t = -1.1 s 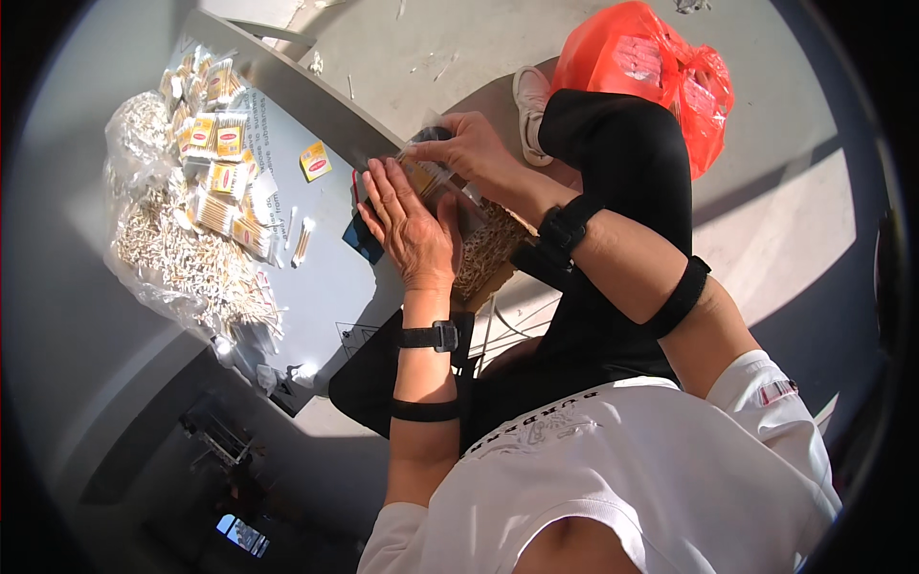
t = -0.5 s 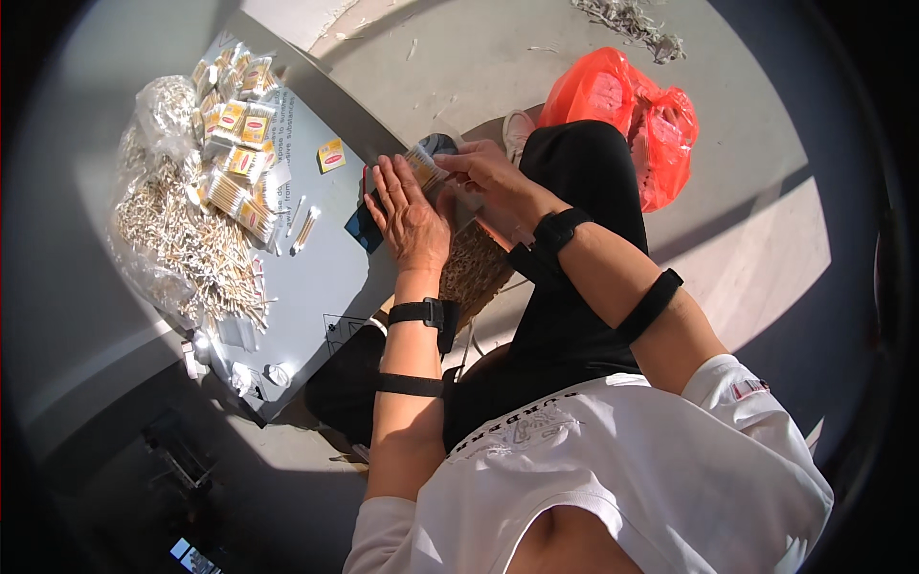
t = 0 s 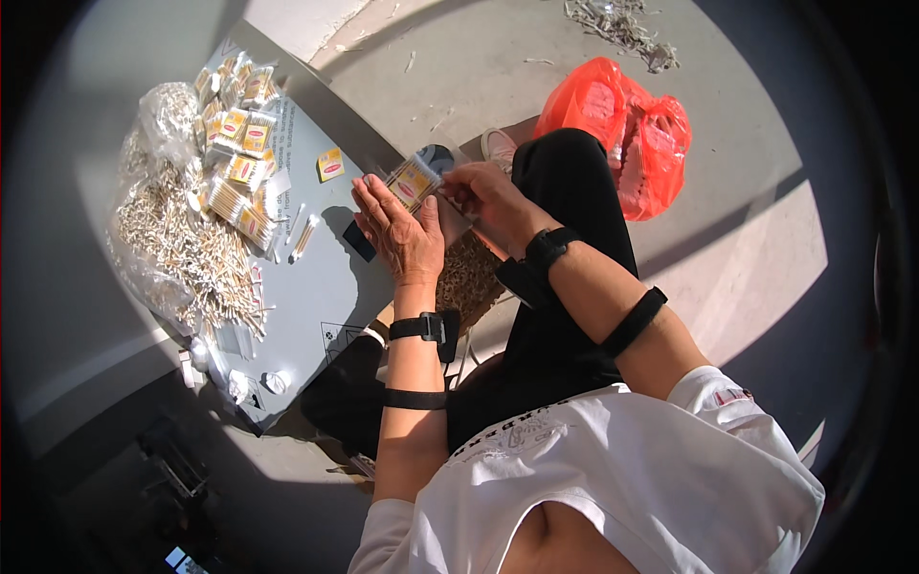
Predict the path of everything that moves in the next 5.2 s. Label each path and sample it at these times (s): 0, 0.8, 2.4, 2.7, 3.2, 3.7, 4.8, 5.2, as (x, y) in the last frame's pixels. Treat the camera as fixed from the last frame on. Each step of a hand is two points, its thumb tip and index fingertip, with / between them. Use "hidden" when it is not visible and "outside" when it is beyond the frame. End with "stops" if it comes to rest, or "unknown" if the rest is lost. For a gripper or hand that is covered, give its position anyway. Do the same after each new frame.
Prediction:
clear cotton swab packet with yellow label: (414, 182) (407, 185) (397, 193) stops
small bunch of loose cotton swabs: (303, 237) (303, 237) (318, 251) (325, 239) (327, 240) (333, 245) (336, 247) (338, 258)
left hand: (430, 198)/(368, 178) (427, 215)/(366, 201) (330, 287)/(301, 278) (344, 256)/(305, 241) (370, 252)/(316, 237) (369, 256)/(320, 242) (369, 256)/(320, 243) (373, 264)/(327, 256)
right hand: (442, 171)/(444, 184) (440, 159)/(442, 177) (335, 246)/(319, 231) (339, 221)/(321, 213) (355, 237)/(347, 232) (347, 230)/(342, 223) (345, 227)/(336, 212) (313, 244)/(319, 237)

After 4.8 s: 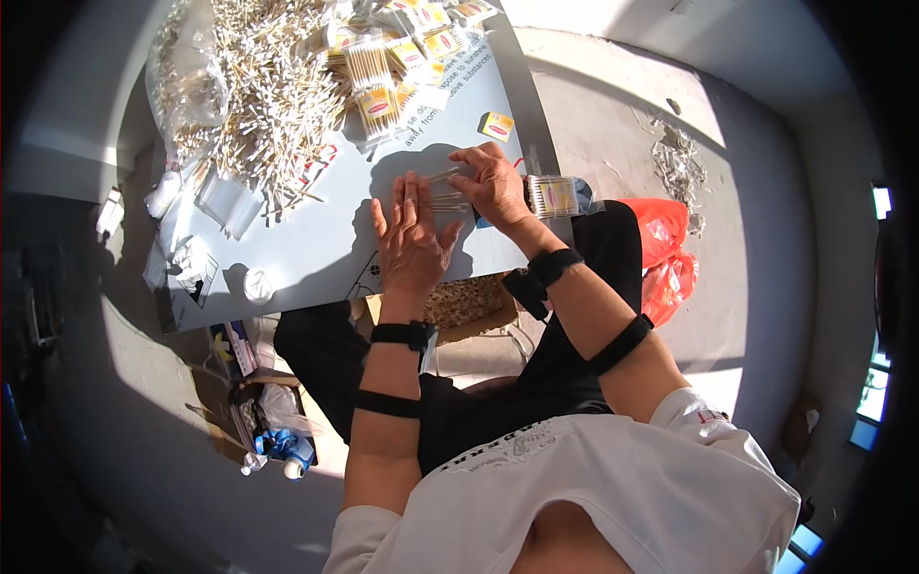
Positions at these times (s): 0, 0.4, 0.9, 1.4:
clear cotton swab packet with yellow label: (378, 108) (378, 108) (385, 122) (380, 136)
left hand: (455, 223)/(422, 178) (453, 233)/(418, 194) stops
right hand: (453, 183)/(454, 165) (416, 174)/(421, 171) (431, 163)/(431, 166) (398, 158)/(403, 123)

